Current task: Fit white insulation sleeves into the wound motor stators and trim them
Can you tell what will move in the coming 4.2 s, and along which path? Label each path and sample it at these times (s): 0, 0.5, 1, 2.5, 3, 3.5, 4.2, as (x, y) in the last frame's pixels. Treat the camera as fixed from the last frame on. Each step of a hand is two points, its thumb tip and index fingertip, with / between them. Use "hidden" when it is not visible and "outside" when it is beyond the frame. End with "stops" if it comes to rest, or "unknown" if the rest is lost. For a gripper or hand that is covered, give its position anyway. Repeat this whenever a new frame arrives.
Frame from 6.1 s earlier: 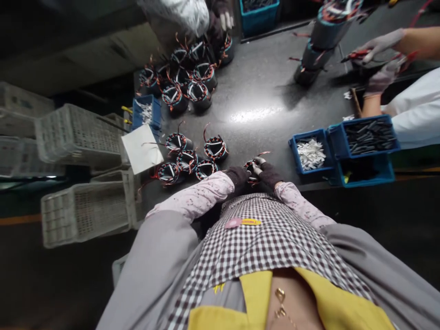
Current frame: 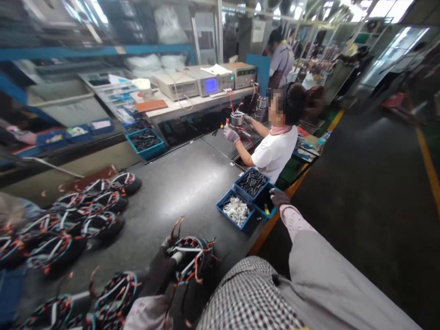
wound motor stator with red leads: (190, 258) (173, 263) (186, 261) (200, 253) (198, 250) (197, 251) (194, 251)
left hand: (185, 249)/(181, 239) (221, 239)/(214, 217) (180, 251)/(180, 246) (188, 247)/(183, 248) (196, 243)/(194, 245) (188, 248)/(179, 247) (173, 248)/(176, 252)

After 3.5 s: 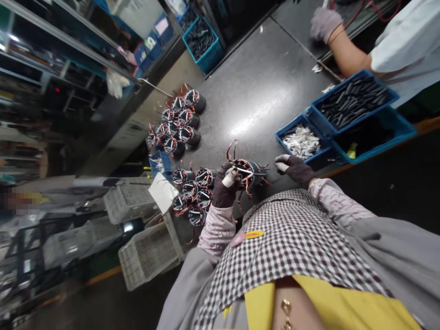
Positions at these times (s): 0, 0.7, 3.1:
wound motor stator with red leads: (246, 175) (243, 174) (238, 170)
left hand: (237, 170)/(231, 165) (225, 166)/(229, 168) (237, 182)/(242, 177)
right hand: (277, 164)/(275, 162) (266, 167)/(264, 169) (235, 162)/(237, 159)

